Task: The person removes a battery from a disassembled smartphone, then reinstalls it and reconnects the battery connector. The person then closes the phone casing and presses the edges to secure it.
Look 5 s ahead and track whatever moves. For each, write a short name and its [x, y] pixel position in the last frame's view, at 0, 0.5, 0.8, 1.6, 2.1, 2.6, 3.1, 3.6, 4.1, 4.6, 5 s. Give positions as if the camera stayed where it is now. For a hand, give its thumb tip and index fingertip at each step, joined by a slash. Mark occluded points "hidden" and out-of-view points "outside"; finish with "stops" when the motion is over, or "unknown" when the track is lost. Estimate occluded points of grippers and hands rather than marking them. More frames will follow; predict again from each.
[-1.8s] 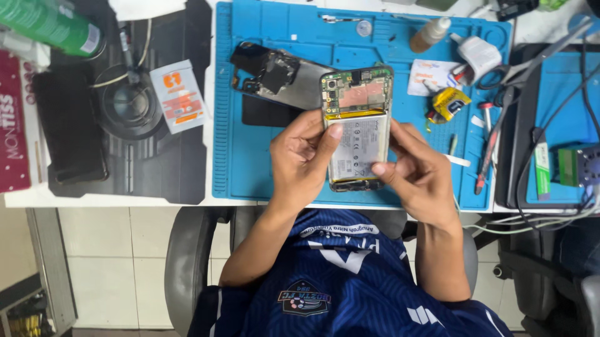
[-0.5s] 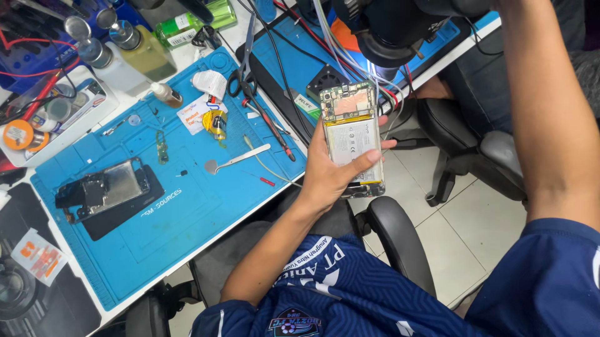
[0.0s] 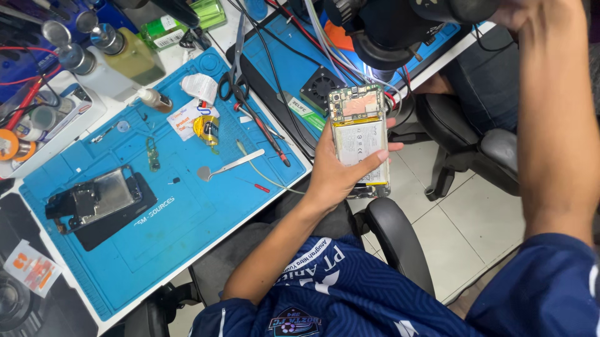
opened smartphone with exposed battery and circuit board: [360, 141] [355, 143] [348, 148] [216, 189] [176, 220] [160, 220] [165, 217] [172, 219] [168, 217] [183, 215] [166, 214]
small clear plastic film piece: hidden hidden hidden [324, 158] [204, 220] [193, 223] [198, 223] [203, 221] [200, 223] [214, 231] [208, 206]
left hand: [384, 154]/[369, 109] [380, 157]/[363, 114] [370, 156]/[355, 115] [231, 189]/[209, 160] [177, 221]/[146, 211] [177, 228]/[190, 223] [190, 230]/[193, 227] [199, 233]/[197, 227] [194, 231]/[195, 229] [200, 232]/[206, 231] [192, 226]/[194, 217]

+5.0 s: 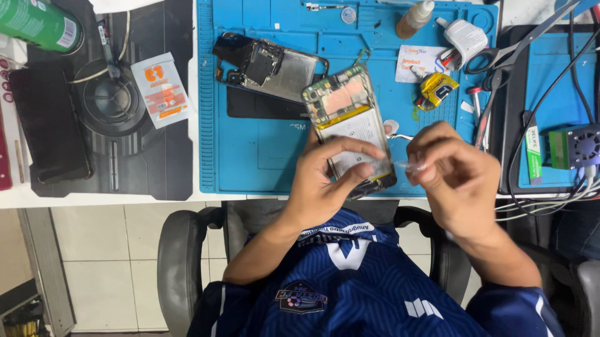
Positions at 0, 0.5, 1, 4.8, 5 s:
opened smartphone with exposed battery and circuit board: [349, 132] [328, 123] [328, 126] [463, 172] [445, 159]
small clear plastic film piece: [407, 167] [398, 148] [389, 158] hidden hidden
left hand: [375, 170]/[375, 161] [395, 167]/[377, 153] [384, 159]/[378, 149] [463, 183]/[465, 155] [450, 175]/[450, 164]
right hand: [416, 173]/[418, 172] [433, 156]/[413, 158] [397, 164]/[401, 154] outside outside

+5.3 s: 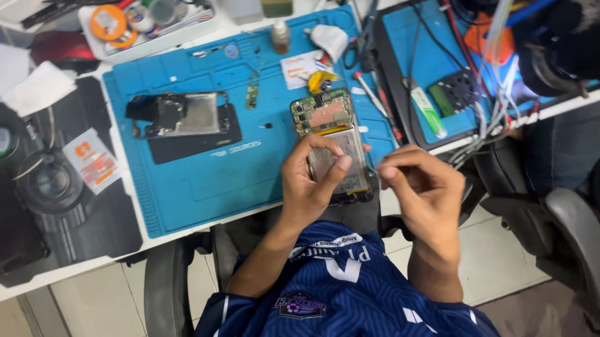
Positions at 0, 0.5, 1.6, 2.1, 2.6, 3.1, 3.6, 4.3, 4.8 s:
opened smartphone with exposed battery and circuit board: [332, 147] [297, 149] [294, 154] [292, 156] [287, 152] [290, 153] [288, 153] [280, 149] [281, 149]
left hand: [349, 160]/[339, 154] [316, 156]/[312, 153] [316, 158]/[308, 157] [314, 160]/[305, 158] [307, 154]/[298, 156] [310, 156]/[301, 156] [306, 153]/[300, 157] [296, 148]/[296, 152] [306, 154]/[279, 157]
right hand: [383, 169]/[384, 167] [338, 162]/[337, 161] [329, 168]/[336, 175] [323, 167]/[335, 179] [324, 169]/[334, 181] [325, 170]/[338, 183] [330, 179]/[337, 174] [310, 176]/[311, 168] [313, 177]/[314, 168]

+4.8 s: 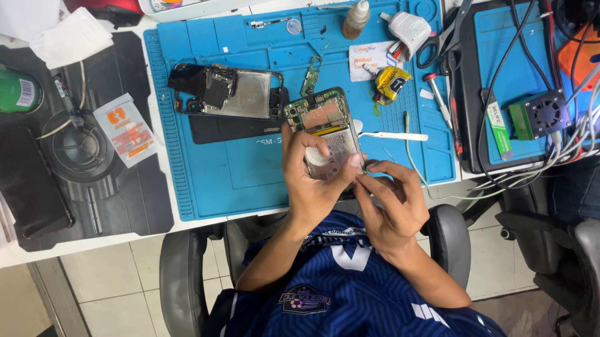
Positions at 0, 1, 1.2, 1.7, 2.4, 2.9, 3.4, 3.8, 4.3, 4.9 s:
opened smartphone with exposed battery and circuit board: [325, 144] [325, 146] [326, 146] [325, 146] [347, 145] [368, 156] [431, 183] [463, 192] [471, 197] [465, 193]
left hand: [356, 156]/[325, 154] [349, 149]/[324, 155] [345, 147]/[321, 156] [343, 150]/[322, 153] [321, 156]/[304, 109] [349, 157]/[340, 112] [416, 181]/[415, 133] [449, 187]/[451, 142] [460, 192]/[460, 149] [452, 187]/[457, 146]
right hand: [353, 179]/[360, 172] [354, 179]/[357, 172] [347, 187]/[357, 173] [355, 187]/[365, 178] [371, 164]/[372, 139] [420, 178]/[422, 155] outside outside outside outside

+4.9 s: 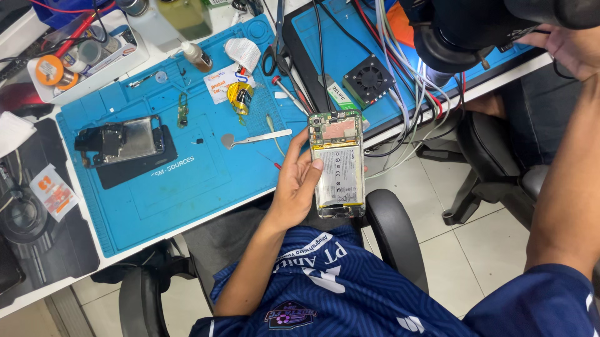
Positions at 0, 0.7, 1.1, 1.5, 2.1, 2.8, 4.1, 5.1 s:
opened smartphone with exposed battery and circuit board: [337, 164] [321, 159] [282, 152] [251, 149] [227, 140] [225, 137] stops
left hand: [321, 162]/[317, 127] [304, 160]/[294, 123] [266, 162]/[252, 123] [244, 171]/[222, 130] [225, 160]/[198, 122] [223, 158]/[197, 120] [223, 165]/[198, 122] [217, 156]/[198, 122]
right hand: [519, 32]/[526, 5] [522, 42]/[535, 28] [285, 171]/[282, 164] [246, 165]/[247, 163] [229, 154]/[227, 149] [221, 152]/[216, 146] [219, 150]/[219, 145] [221, 148]/[222, 146]

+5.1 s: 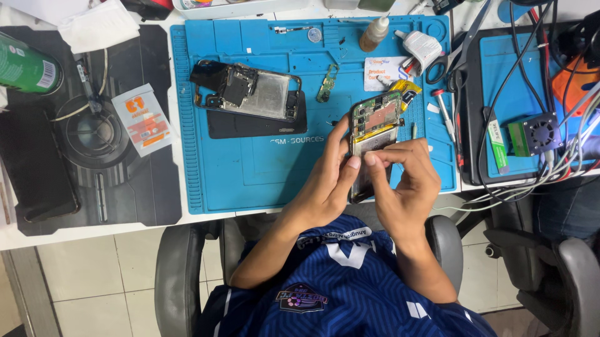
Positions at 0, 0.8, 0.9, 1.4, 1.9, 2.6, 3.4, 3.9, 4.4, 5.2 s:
opened smartphone with exposed battery and circuit board: [374, 146] [375, 146] [375, 146] [372, 146] [375, 146] [376, 148] [370, 155] [335, 143] [306, 133] [290, 131]
left hand: [356, 161]/[348, 115] [356, 161]/[350, 116] [359, 162]/[351, 117] [355, 157]/[347, 114] [353, 156]/[350, 114] [357, 159]/[351, 117] [353, 153]/[347, 119] [331, 154]/[298, 91] [294, 129]/[270, 85] [279, 132]/[260, 80]
right hand: [366, 156]/[374, 156] [364, 156]/[370, 156] [363, 156]/[371, 157] [362, 157]/[369, 156] [363, 160]/[369, 158] [362, 157]/[372, 156] [383, 156]/[414, 152] [359, 142]/[365, 117] [331, 134]/[333, 111] [306, 123]/[310, 114]

